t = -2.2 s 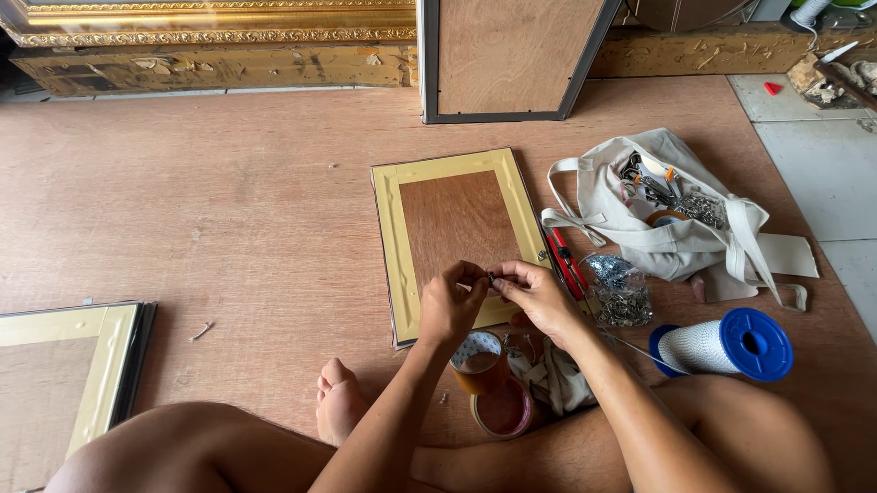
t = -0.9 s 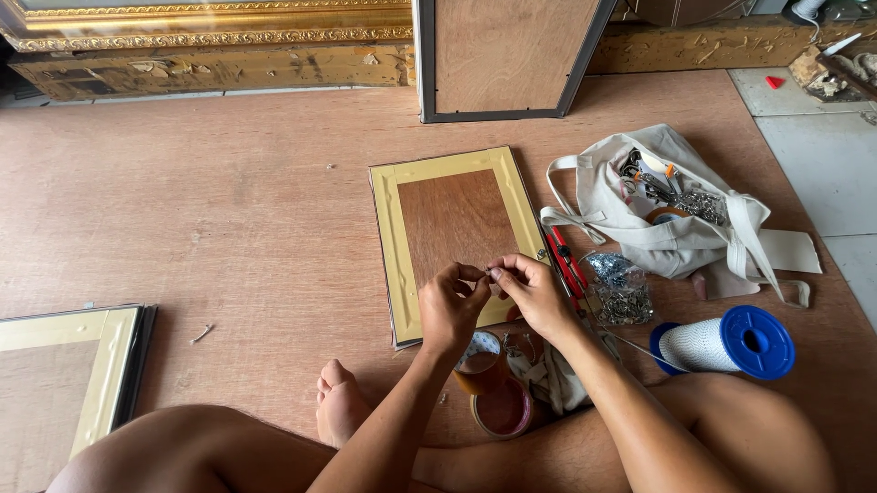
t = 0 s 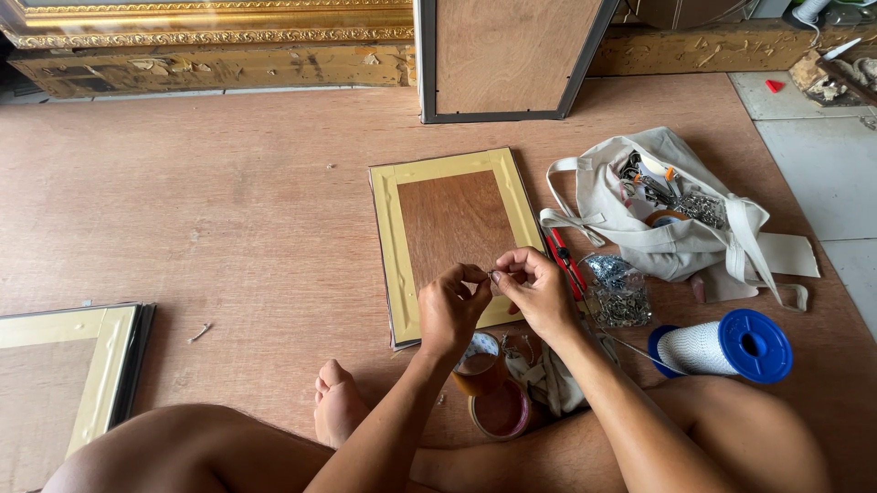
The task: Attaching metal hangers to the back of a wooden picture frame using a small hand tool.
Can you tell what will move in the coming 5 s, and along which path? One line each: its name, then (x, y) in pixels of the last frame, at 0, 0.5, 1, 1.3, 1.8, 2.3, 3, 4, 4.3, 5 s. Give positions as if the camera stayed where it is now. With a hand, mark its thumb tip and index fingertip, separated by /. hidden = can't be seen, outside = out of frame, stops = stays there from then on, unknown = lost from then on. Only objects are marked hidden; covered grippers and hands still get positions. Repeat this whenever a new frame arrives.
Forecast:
small wooden picture frame with yellow taped border: (459, 240) (459, 240) (459, 240) (459, 240) (459, 240) (470, 245) (465, 255) (448, 258) (444, 262) (438, 269)
screwdriver with clear and red handle: hidden hidden hidden hidden (580, 320) (570, 302) (503, 282) (438, 291) (420, 293) (421, 293)
small metal hanger: (491, 277) (492, 276) (493, 279) (497, 280) (447, 282) (407, 284) (419, 285) (409, 292) stops
left hand: (485, 285)/(486, 283) (486, 284)/(488, 283) (492, 287)/(494, 286) (492, 291)/(492, 289) (452, 265)/(455, 260) (411, 288)/(408, 289) (417, 291)/(421, 281) (401, 308)/(409, 292) stops
right hand: (494, 277)/(499, 267) (503, 268)/(502, 264) (503, 271)/(504, 295) (502, 276)/(498, 288) (564, 327)/(583, 309) (557, 317)/(571, 295) (509, 290)/(508, 269) (450, 295)/(446, 282) (438, 299)/(431, 287) (433, 296)/(428, 284)

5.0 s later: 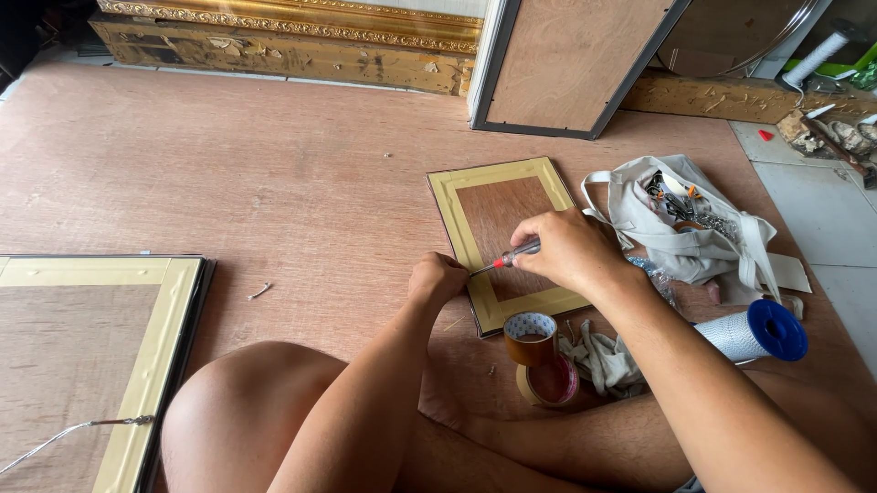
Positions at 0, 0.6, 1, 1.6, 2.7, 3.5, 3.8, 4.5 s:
screwdriver with clear and red handle: (510, 257) (493, 254) (493, 254) (489, 258) (499, 259) (497, 253) (498, 257) (498, 249)
right hand: (523, 259)/(516, 250) (504, 249)/(491, 244) (494, 241)/(504, 248) (483, 237)/(503, 259) (501, 241)/(508, 253) (522, 241)/(492, 242) (506, 242)/(516, 244) (523, 235)/(496, 238)

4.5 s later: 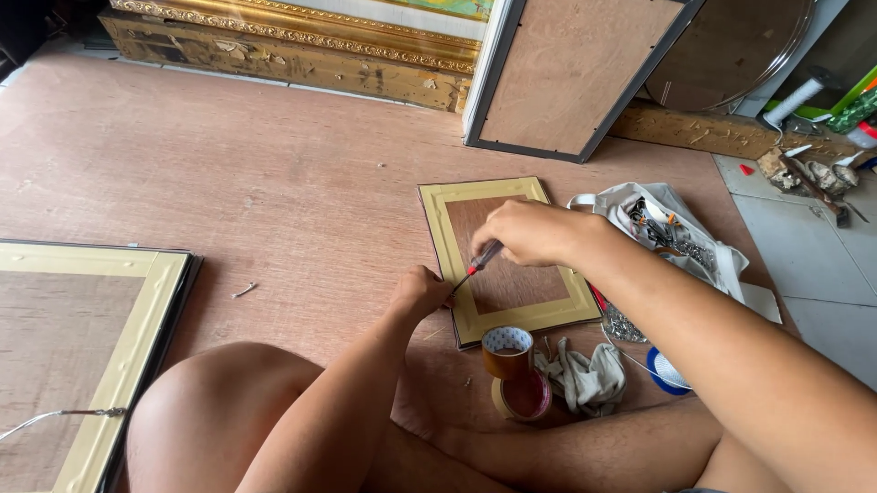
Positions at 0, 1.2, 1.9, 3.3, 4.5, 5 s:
right hand: (503, 251)/(477, 252) (503, 260)/(478, 269) (502, 260)/(478, 273) (476, 269)/(482, 274) (484, 271)/(480, 270) (481, 272)/(473, 269)

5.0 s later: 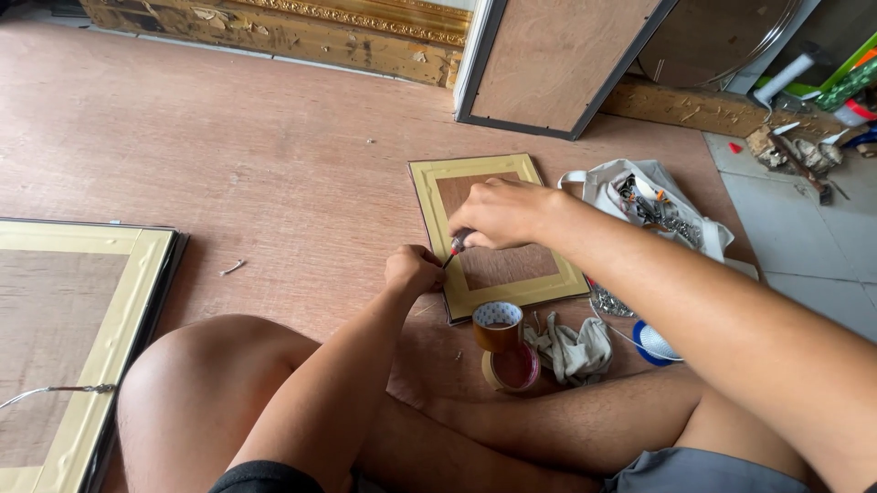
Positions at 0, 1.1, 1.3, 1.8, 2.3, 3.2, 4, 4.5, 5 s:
right hand: (470, 246)/(462, 243) (475, 233)/(456, 229) (441, 246)/(455, 239) (468, 233)/(462, 228) (480, 222)/(460, 218) (450, 239)/(457, 238) (451, 218)/(460, 225) (472, 241)/(464, 238) (468, 242)/(464, 237)

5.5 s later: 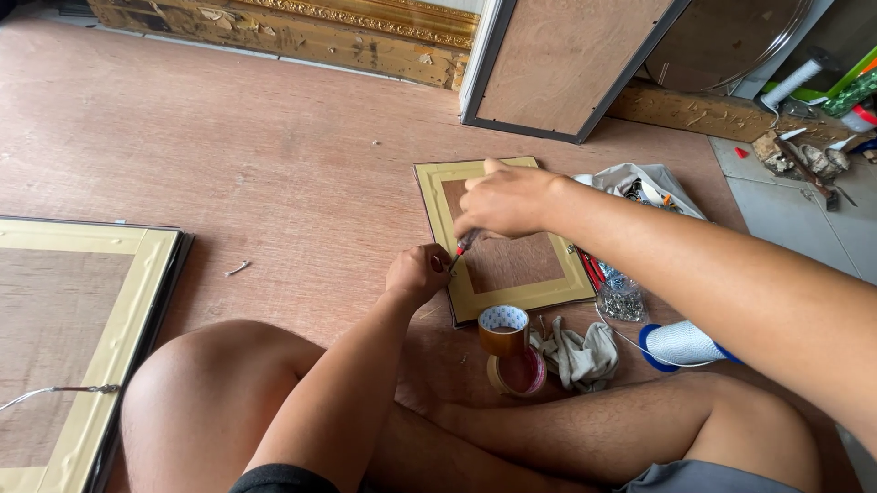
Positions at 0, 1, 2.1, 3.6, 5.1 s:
right hand: (484, 232)/(459, 233) (464, 227)/(459, 232) (464, 247)/(459, 238) (449, 222)/(460, 210) (476, 243)/(465, 248)

